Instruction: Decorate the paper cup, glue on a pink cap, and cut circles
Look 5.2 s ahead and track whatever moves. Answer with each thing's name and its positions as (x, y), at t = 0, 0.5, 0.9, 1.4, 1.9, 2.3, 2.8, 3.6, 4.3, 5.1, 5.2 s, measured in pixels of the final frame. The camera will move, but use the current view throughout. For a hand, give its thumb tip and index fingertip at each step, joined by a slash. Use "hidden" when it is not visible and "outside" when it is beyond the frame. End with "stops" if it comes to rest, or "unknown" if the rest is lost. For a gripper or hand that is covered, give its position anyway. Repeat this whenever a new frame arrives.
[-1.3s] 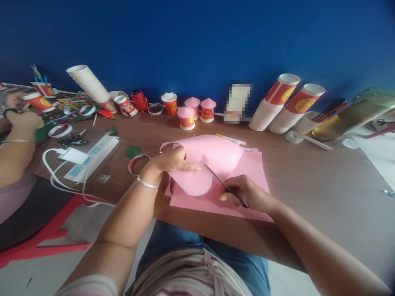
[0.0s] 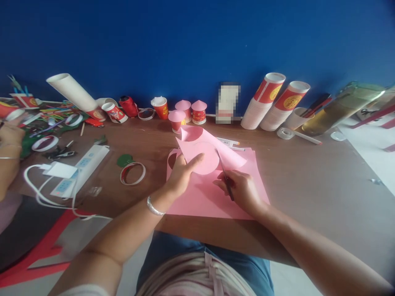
left hand: (203, 153)/(206, 150) (204, 153)/(204, 153) (206, 156)/(203, 156) (205, 154)/(200, 160) (207, 157)/(201, 155) (207, 157)/(201, 154) (206, 157)/(199, 159) (204, 156)/(200, 159) (202, 152)/(201, 156) (199, 149)/(198, 147) (199, 149)/(197, 147)
right hand: (212, 181)/(220, 184) (211, 188)/(220, 193) (214, 184)/(221, 193) (213, 184)/(222, 196) (215, 183)/(222, 192) (216, 184)/(222, 191) (216, 185)/(222, 192) (216, 186)/(224, 193) stops

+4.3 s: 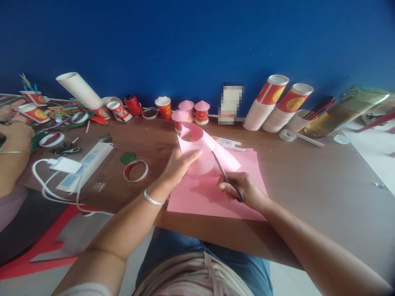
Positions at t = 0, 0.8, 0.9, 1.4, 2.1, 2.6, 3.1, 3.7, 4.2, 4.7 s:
black-handled scissors: (226, 178) (226, 180) (228, 180) (230, 182) (234, 184) (229, 182) stops
pink paper sheet: (207, 147) (206, 148) (205, 148) (205, 148) (207, 151) (212, 155) stops
left hand: (204, 151)/(203, 155) (201, 148)/(200, 146) (201, 147)/(199, 146) (202, 148)/(201, 147) (205, 152)/(202, 154) (208, 158)/(207, 154) (208, 156)/(208, 152) (209, 159)/(206, 152) (209, 159)/(204, 146) (207, 159)/(205, 149)
right hand: (217, 186)/(224, 192) (216, 188)/(223, 195) (218, 187)/(224, 195) (220, 191)/(227, 196) (230, 192)/(229, 198) (224, 194)/(224, 193) (220, 191)/(224, 189) (222, 189)/(224, 190) (221, 189)/(225, 192) (221, 189)/(228, 193)

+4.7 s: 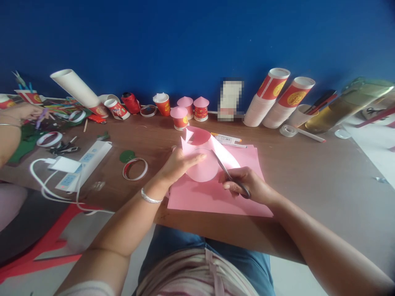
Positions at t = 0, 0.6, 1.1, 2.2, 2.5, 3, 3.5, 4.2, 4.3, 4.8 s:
left hand: (206, 156)/(205, 146) (206, 156)/(206, 148) (206, 156)/(206, 141) (205, 157)/(206, 143) (204, 154)/(205, 148) (207, 157)/(208, 146) (206, 158)/(207, 148) (206, 161)/(206, 154) stops
right hand: (222, 186)/(228, 190) (222, 188)/(228, 191) (221, 189)/(229, 192) (222, 192)/(230, 193) (221, 190)/(228, 193) (221, 192)/(228, 194) (221, 194)/(228, 196) stops

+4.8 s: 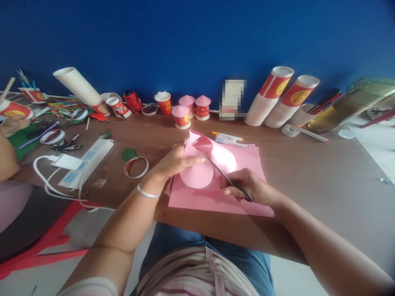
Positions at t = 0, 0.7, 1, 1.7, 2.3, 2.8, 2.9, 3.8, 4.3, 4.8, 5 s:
pink paper sheet: (216, 158) (217, 161) (217, 164) (217, 165) (217, 166) (217, 166) (217, 166) (221, 163) stops
left hand: (207, 159)/(206, 153) (207, 161)/(206, 152) (208, 164)/(208, 156) (209, 164)/(209, 159) (208, 166)/(208, 161) (208, 166)/(208, 162) (208, 167)/(208, 162) (205, 157)/(199, 162) (207, 158)/(202, 162) stops
right hand: (222, 194)/(230, 196) (221, 197)/(228, 197) (221, 198)/(225, 197) (220, 197)/(225, 198) (220, 198)/(225, 199) (221, 198)/(225, 199) (221, 198)/(225, 199) (221, 191)/(223, 191) (221, 193)/(225, 193) (221, 191)/(227, 194) (221, 192)/(228, 194)

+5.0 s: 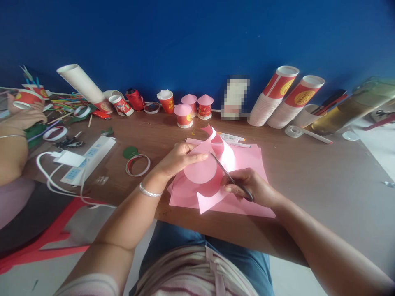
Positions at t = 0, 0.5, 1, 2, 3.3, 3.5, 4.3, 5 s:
left hand: (209, 156)/(206, 161) (209, 156)/(206, 161) (211, 160)/(207, 164) (212, 164)/(208, 168) (213, 167)/(199, 168) (213, 167)/(196, 167) stops

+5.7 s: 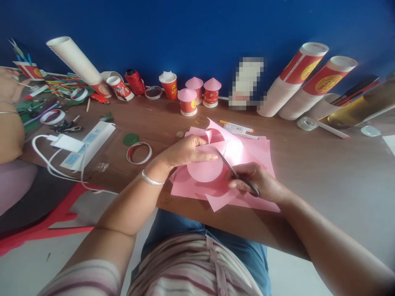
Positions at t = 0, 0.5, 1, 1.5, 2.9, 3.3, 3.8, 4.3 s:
left hand: (220, 159)/(196, 154) (219, 156)/(197, 153) (218, 155)/(200, 155) (217, 144)/(203, 152) (217, 147)/(215, 150) (216, 145)/(214, 148) (217, 146)/(213, 148) (217, 149)/(214, 151)

